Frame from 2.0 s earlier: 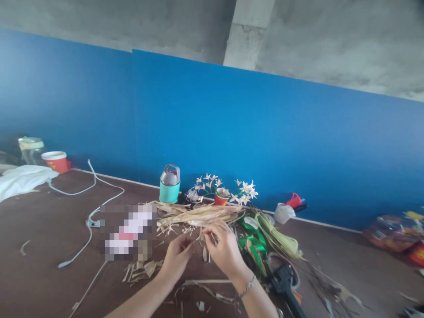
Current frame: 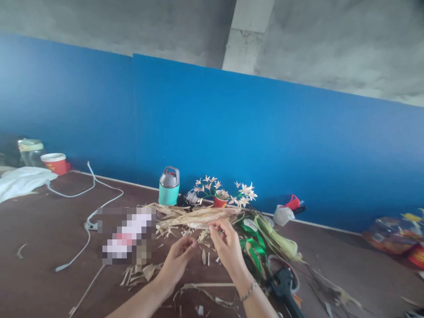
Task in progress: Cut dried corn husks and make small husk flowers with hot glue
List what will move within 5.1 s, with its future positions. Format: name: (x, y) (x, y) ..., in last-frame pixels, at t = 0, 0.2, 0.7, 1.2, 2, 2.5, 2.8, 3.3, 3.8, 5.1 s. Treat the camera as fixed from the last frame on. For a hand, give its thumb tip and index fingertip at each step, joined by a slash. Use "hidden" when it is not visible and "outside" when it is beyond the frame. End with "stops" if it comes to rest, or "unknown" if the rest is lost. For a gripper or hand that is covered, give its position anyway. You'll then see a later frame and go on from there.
black hot glue gun: (283, 285) (283, 285) (283, 285) (283, 285) (283, 285) (283, 285) (283, 285) (283, 285) (283, 285) (235, 256)
left hand: (200, 241)/(195, 250) (200, 242)/(195, 251) (198, 242)/(199, 241) (195, 250)/(196, 249) (193, 243)/(193, 244) (194, 244)/(194, 246) (194, 245)/(194, 246) (195, 244)/(194, 244) (196, 244)/(194, 243) (198, 245)/(194, 248)
right hand: (213, 227)/(209, 230) (209, 230)/(207, 233) (209, 231)/(207, 235) (205, 234)/(203, 238) (198, 239)/(197, 244) (198, 240)/(196, 246) (199, 241)/(196, 246) (198, 242)/(196, 246) (217, 231)/(213, 231) (232, 260)/(232, 262)

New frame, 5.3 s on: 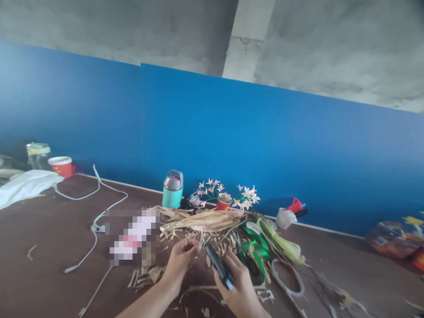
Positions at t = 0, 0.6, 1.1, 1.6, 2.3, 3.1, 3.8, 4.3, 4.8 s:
black hot glue gun: (219, 266) (217, 269) (218, 270) (218, 269) (218, 269) (235, 291) (264, 287) (286, 285) (286, 285)
small corn husk flower: (201, 242) (204, 243) (204, 243) (204, 242) (205, 242) (208, 255) (196, 232) stops
left hand: (203, 245)/(198, 249) (204, 247)/(200, 251) (205, 247)/(201, 252) (205, 248)/(201, 252) (205, 247)/(200, 252) (204, 254)/(203, 257) (198, 238)/(194, 244) stops
right hand: (218, 269)/(213, 267) (221, 279)/(211, 266) (222, 277)/(210, 254) (222, 276)/(210, 255) (222, 277)/(210, 254) (240, 286)/(241, 285) (266, 272)/(262, 271) (215, 233)/(216, 236) (211, 228)/(210, 233)

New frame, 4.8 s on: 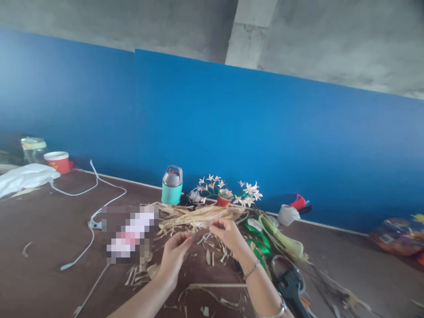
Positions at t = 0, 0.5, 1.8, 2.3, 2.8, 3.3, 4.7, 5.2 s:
small corn husk flower: (195, 229) (197, 234) (197, 236) stops
small corn husk petal: (207, 226) (201, 233) stops
right hand: (211, 226)/(210, 230) (205, 238)/(204, 241) (206, 233)/(203, 235) stops

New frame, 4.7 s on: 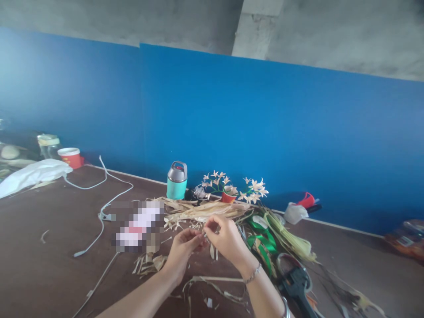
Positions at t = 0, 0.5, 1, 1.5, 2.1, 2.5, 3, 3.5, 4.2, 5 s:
left hand: (205, 235)/(202, 238) (205, 234)/(203, 238) (204, 234)/(202, 238) (205, 234)/(202, 238) (206, 234)/(203, 238) (207, 234)/(203, 238) (206, 235)/(202, 238) (205, 233)/(202, 239) (203, 232)/(201, 237) (208, 237)/(207, 246)

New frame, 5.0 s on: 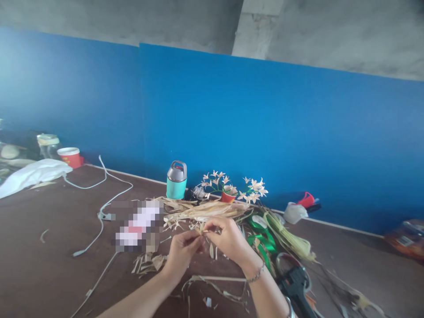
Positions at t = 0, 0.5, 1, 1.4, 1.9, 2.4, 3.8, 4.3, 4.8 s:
small corn husk flower: (202, 231) (201, 230) (200, 232) (203, 235) (203, 235) (206, 238) (201, 232) stops
left hand: (207, 236)/(206, 245) (206, 235)/(204, 242) (204, 237)/(203, 239) (206, 240)/(204, 242) (208, 239)/(202, 243) (209, 244)/(204, 246) (205, 237)/(202, 241) (203, 240)/(202, 243) (202, 240)/(202, 243)

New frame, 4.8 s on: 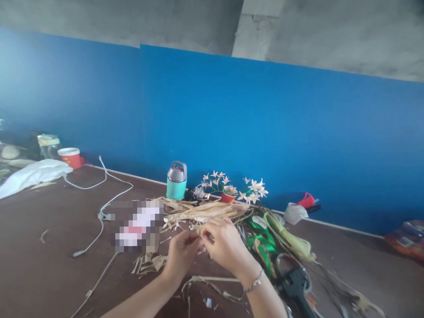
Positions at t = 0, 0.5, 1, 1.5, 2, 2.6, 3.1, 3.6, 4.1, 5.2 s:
small corn husk flower: (199, 232) (201, 234) (201, 235) (202, 237) (201, 232) (206, 233) (207, 236) (206, 239) stops
left hand: (202, 241)/(202, 244) (204, 240)/(202, 244) (201, 240)/(200, 248) (202, 240)/(199, 248) (202, 236)/(199, 243) (213, 244)/(206, 242) (212, 244)/(206, 242) (214, 247)/(208, 252) (214, 250)/(206, 256) (213, 248)/(210, 250)
right hand: (206, 235)/(203, 240) (207, 231)/(207, 239) (211, 234)/(210, 240) (207, 236)/(209, 240) (203, 236)/(206, 246) (213, 234)/(210, 239) (215, 236)/(213, 242) (213, 239)/(210, 243) (211, 239)/(208, 241) (209, 236)/(208, 238)

